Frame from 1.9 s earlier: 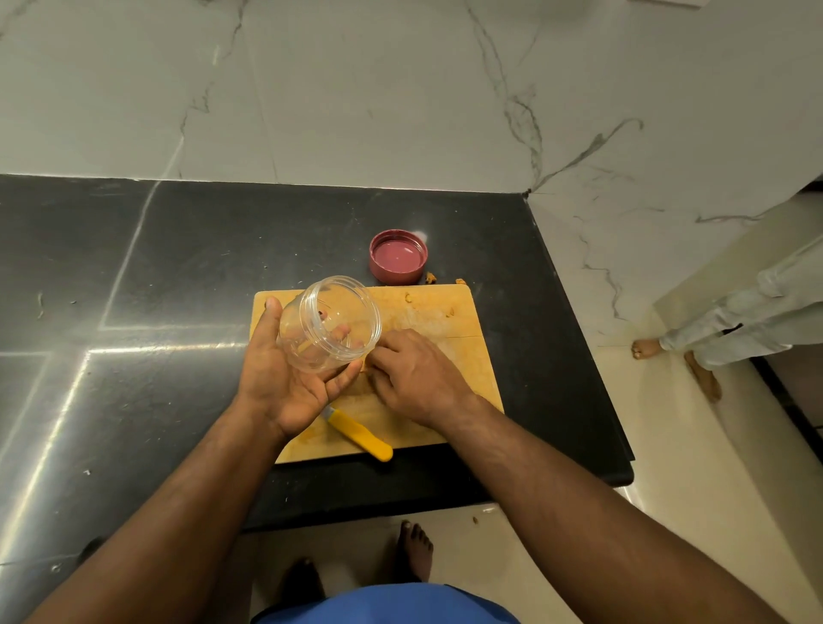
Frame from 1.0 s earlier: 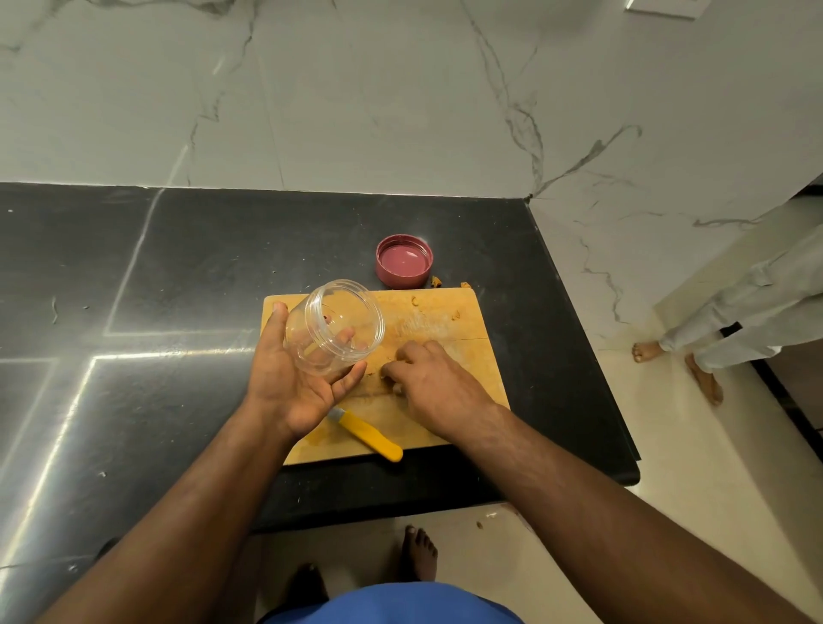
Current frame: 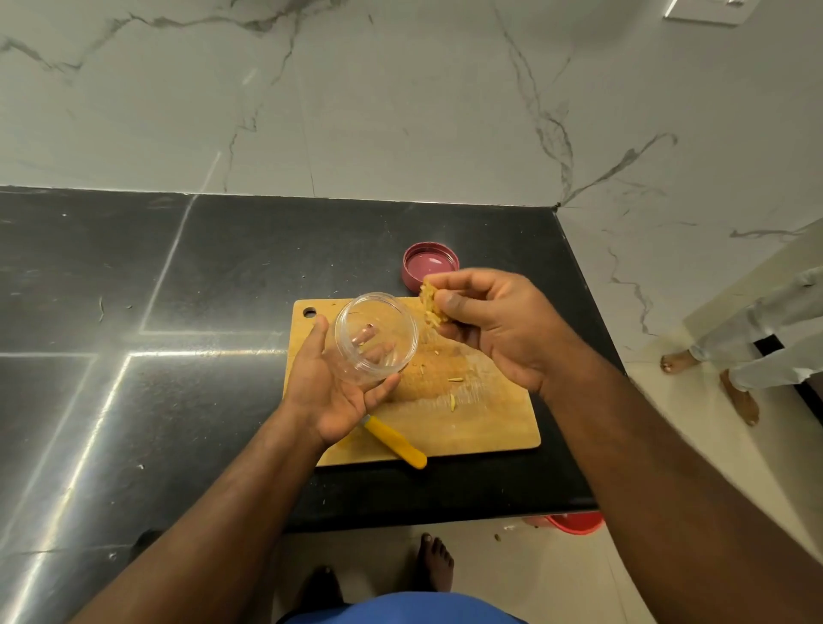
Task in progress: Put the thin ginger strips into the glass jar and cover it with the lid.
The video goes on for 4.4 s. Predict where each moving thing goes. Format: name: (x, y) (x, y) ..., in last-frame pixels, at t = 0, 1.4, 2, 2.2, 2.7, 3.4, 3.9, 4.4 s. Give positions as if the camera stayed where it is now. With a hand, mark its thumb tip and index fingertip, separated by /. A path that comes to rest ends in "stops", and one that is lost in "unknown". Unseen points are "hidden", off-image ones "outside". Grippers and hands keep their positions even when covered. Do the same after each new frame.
thin ginger strips: (431, 304) (376, 356) (371, 357) (368, 356) (370, 357) (381, 351) stops
left hand: (331, 317)/(382, 332) (348, 323)/(393, 335) (340, 322)/(387, 336) (337, 321)/(384, 334) (337, 324)/(383, 337) (343, 317)/(392, 333) stops
right hand: (434, 303)/(421, 287) (448, 393)/(436, 380) (448, 384)/(437, 380) (438, 360)/(427, 351) (422, 362)/(415, 354) (385, 292)/(377, 281) (453, 371)/(459, 379) (466, 334)/(468, 340)

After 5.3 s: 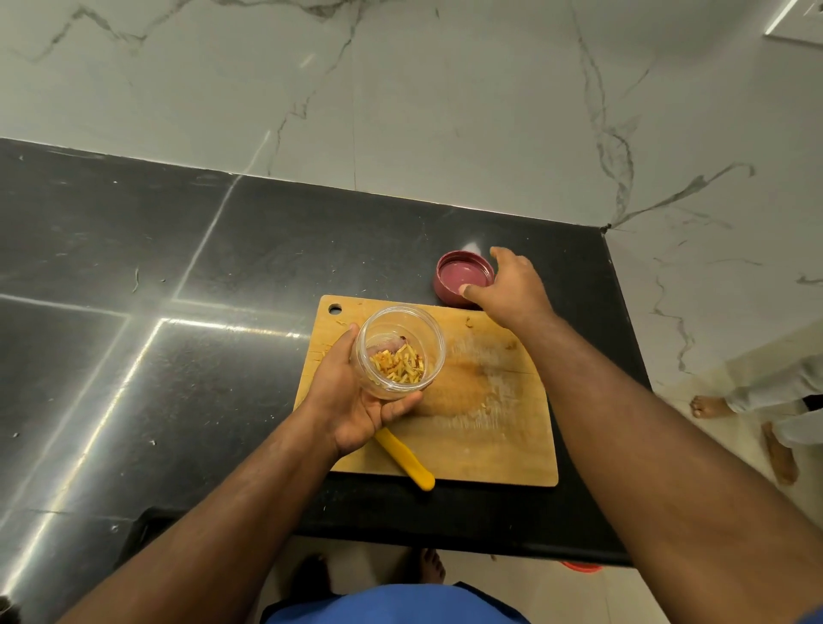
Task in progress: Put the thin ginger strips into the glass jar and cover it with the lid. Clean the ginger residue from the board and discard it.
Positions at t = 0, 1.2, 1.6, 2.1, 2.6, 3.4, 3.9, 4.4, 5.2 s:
clear glass jar: (397, 352) (384, 348) (383, 356) (381, 362) (378, 357) (381, 347) (414, 274) (409, 261) (415, 262)
maroon jar lid: (463, 278) (426, 323) (420, 339) (422, 347) (417, 342) (416, 319) (433, 242) (409, 228) (419, 232)
thin ginger strips: (399, 364) (385, 361) (379, 368) (376, 373) (374, 370) (379, 358) (417, 290) (409, 276) (414, 273)
yellow-handled knife: (400, 454) (400, 454) (400, 454) (400, 454) (400, 454) (400, 454) (400, 454) (400, 454) (388, 431)
left hand: (363, 326)/(410, 345) (360, 319)/(401, 338) (356, 322)/(401, 343) (357, 325)/(398, 346) (352, 321)/(395, 342) (349, 311)/(395, 335) (340, 304)/(343, 299) (318, 334)/(321, 324) (339, 344)/(344, 334)
right hand: (459, 288)/(494, 251) (413, 375)/(436, 265) (409, 392)/(419, 279) (423, 341)/(441, 285) (411, 394)/(420, 274) (399, 355)/(435, 255) (410, 264)/(453, 205) (391, 249)/(426, 204) (382, 444)/(388, 433)

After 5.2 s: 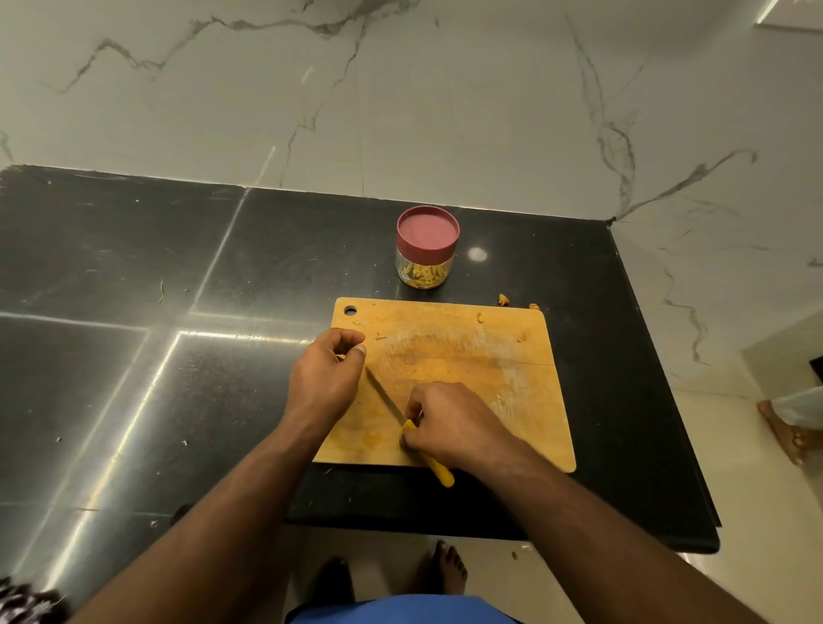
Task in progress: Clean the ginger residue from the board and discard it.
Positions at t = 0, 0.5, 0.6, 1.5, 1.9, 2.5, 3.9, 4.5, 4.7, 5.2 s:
wooden cutting board: (441, 380) (441, 380) (449, 384) (523, 440) (603, 599) outside (689, 612) (675, 593) (673, 592) (682, 595)
yellow-handled knife: (408, 425) (551, 350) (551, 356) (624, 359) (691, 492) outside outside (686, 604) (681, 617) (673, 579)
left hand: (357, 342)/(361, 333) (350, 363)/(329, 340) (347, 357)/(321, 336) (352, 392)/(380, 407) (394, 493)/(421, 497) outside outside (640, 617)/(631, 608) (639, 616)/(631, 609) (643, 611)/(639, 604)
right hand: (402, 437)/(408, 425) (545, 357)/(549, 349) (546, 357)/(549, 351) (622, 363)/(625, 360) (690, 501)/(686, 478) outside outside (699, 608)/(678, 591) (695, 615)/(675, 602) (685, 587)/(667, 574)

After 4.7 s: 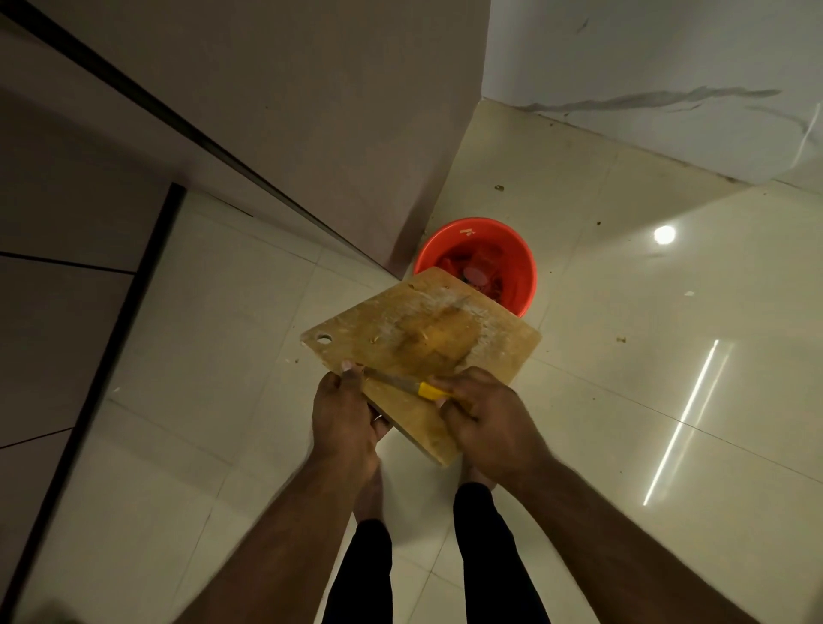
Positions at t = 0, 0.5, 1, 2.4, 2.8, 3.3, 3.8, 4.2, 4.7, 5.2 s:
wooden cutting board: (423, 356) (423, 363) (414, 363) (392, 353) (375, 373) (300, 442) outside hidden outside outside
yellow-handled knife: (422, 389) (469, 356) (500, 323) (440, 361) (483, 347) (454, 351) outside hidden hidden outside
left hand: (348, 358)/(365, 354) (352, 354)/(365, 350) (334, 347)/(350, 342) (303, 350)/(322, 345) (275, 376)/(295, 370) (91, 460)/(145, 445) outside unknown
right hand: (449, 397)/(436, 373) (480, 370)/(473, 351) (505, 339)/(500, 321) (474, 366)/(463, 348) (509, 369)/(503, 352) (462, 392)/(461, 361) unknown

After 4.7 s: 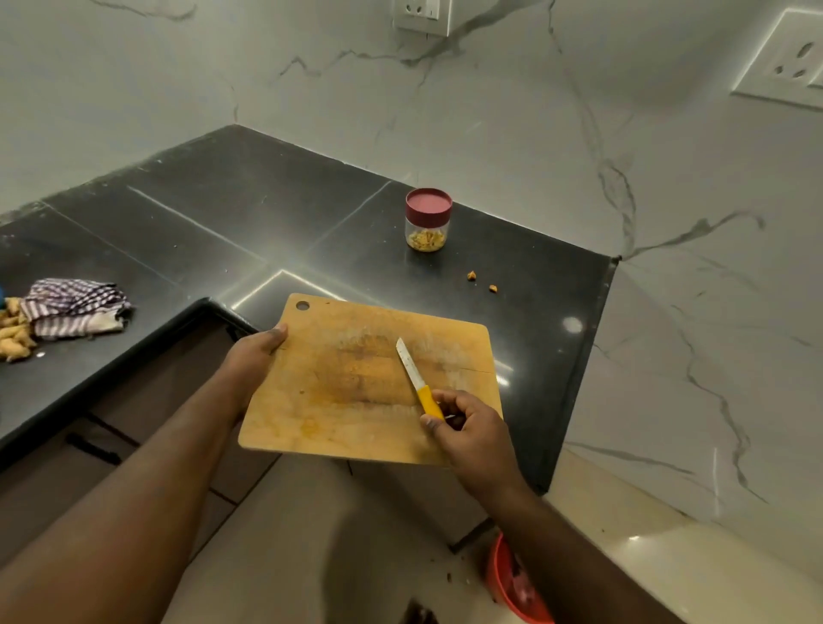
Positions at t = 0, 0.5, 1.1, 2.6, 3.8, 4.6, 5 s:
wooden cutting board: (374, 378) (336, 301) (336, 291) (328, 276) stops
yellow-handled knife: (423, 391) (358, 300) (342, 285) stops
small ginger scraps: (472, 275) (472, 275) (472, 275) hidden (402, 390) hidden hidden
left hand: (288, 325)/(300, 341) (261, 240)/(266, 256) (279, 237)/(275, 236) (386, 346)/(409, 357) (399, 411)/(429, 429) (388, 410)/(415, 423) (412, 421)/(437, 436)
right hand: (424, 413)/(429, 390) (349, 305)/(357, 295) (328, 289)/(340, 281) (453, 322)/(441, 313) (420, 388)/(406, 372) (416, 364)/(403, 352) (461, 379)/(449, 364)

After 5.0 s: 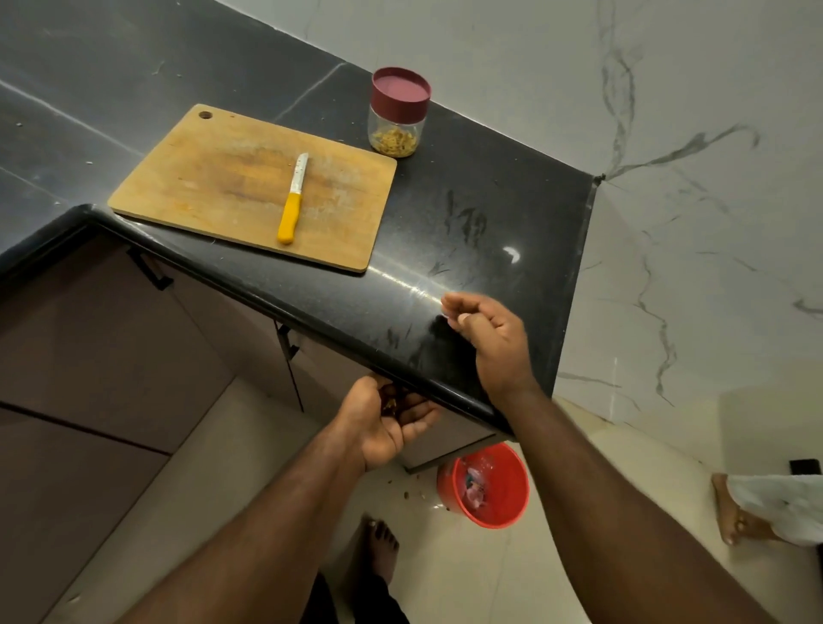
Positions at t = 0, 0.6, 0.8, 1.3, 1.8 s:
left hand: (395, 367)/(425, 382) (456, 412)/(486, 409) (513, 463)/(523, 470) (544, 461)/(554, 478) unknown
right hand: (462, 318)/(444, 300) (447, 415)/(431, 394) (504, 468)/(493, 453) (538, 460)/(521, 460) (525, 450)/(505, 451)

